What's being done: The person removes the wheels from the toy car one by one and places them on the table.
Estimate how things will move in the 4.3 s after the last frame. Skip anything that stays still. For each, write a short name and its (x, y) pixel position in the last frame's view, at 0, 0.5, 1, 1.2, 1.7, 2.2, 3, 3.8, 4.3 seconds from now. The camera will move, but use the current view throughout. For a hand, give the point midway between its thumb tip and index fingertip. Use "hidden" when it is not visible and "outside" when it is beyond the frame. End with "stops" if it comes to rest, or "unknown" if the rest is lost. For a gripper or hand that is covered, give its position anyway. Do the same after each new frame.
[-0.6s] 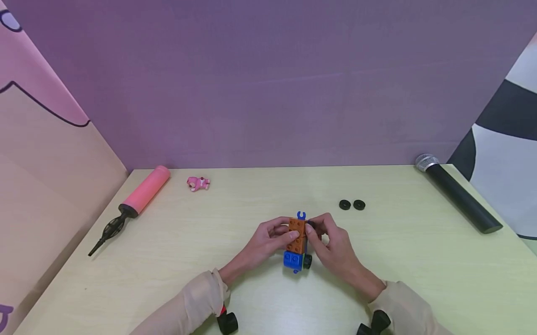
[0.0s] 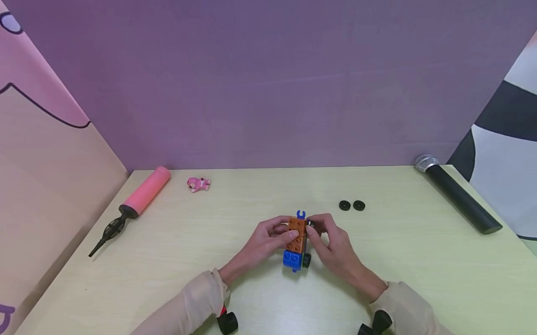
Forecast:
black toy wheel: (310, 226) (311, 224) (316, 226) (318, 226) (328, 227) (340, 223) (364, 214) (379, 207) (378, 206)
right hand: (317, 223) (318, 222) (320, 224) (322, 226) (330, 226) (342, 221) (366, 212) (379, 205) (380, 204)

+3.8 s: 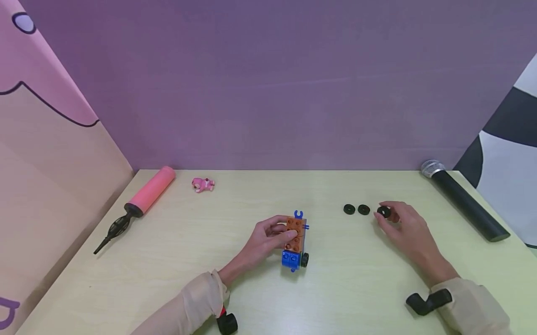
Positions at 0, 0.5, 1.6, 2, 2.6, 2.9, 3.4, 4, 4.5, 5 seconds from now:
blue and orange toy block car: (294, 242) (295, 241) (294, 242) (294, 242) (294, 242) (294, 242) (297, 240) (295, 231) (298, 228) (300, 228)
black toy wheel: (305, 260) (305, 260) (305, 260) (305, 260) (305, 260) (304, 259) (308, 258) (310, 245) (311, 242) (312, 241)
right hand: (384, 210) (385, 209) (380, 207) (380, 208) (381, 204) (380, 210) (344, 237) (317, 241) stops

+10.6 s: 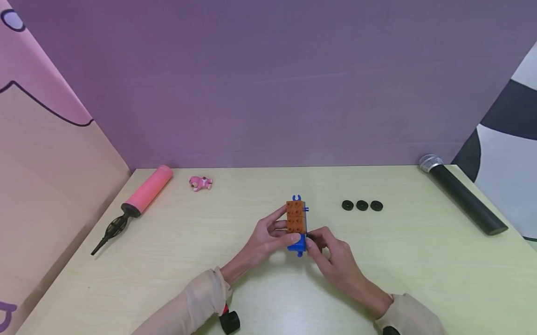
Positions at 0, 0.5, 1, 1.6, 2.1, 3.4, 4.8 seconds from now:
black toy wheel: (310, 238) (313, 242) (311, 237) (312, 242) (313, 242) (323, 238) (362, 223)
right hand: (317, 237) (318, 242) (316, 237) (319, 244) (318, 241) (326, 235) (364, 221)

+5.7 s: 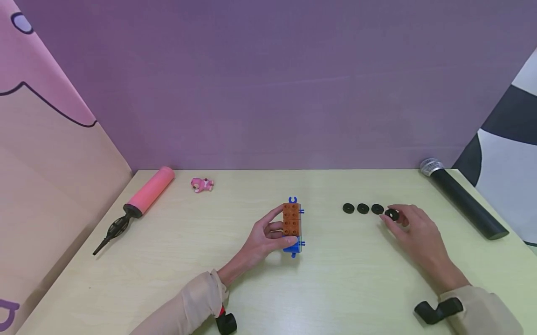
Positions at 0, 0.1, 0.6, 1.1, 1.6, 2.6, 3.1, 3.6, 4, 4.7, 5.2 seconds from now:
blue and orange toy block car: (292, 227) (292, 227) (292, 227) (292, 227) (292, 228) (293, 228) (295, 232) (309, 245) (309, 251) (310, 246) (305, 242)
left hand: (299, 217) (299, 218) (300, 218) (300, 218) (300, 218) (301, 219) (305, 220) (318, 235) (316, 241) (301, 242) (296, 240)
right hand: (390, 213) (392, 211) (396, 207) (395, 206) (394, 207) (397, 206) (383, 216) (336, 238) (331, 247) (334, 246) (325, 241)

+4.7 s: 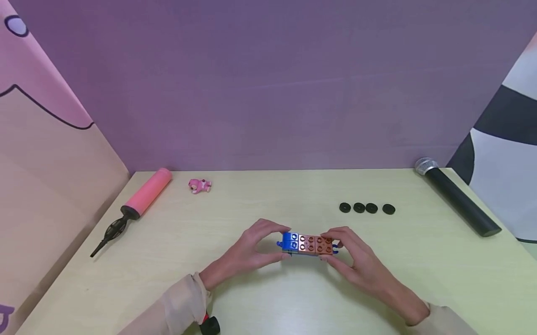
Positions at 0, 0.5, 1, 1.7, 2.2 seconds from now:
blue and orange toy block car: (307, 245) (302, 241) (294, 232) (292, 224) (292, 223)
left hand: (298, 242) (293, 239) (288, 230) (286, 221) (286, 219)
right hand: (331, 244) (322, 240) (318, 231) (315, 222) (314, 220)

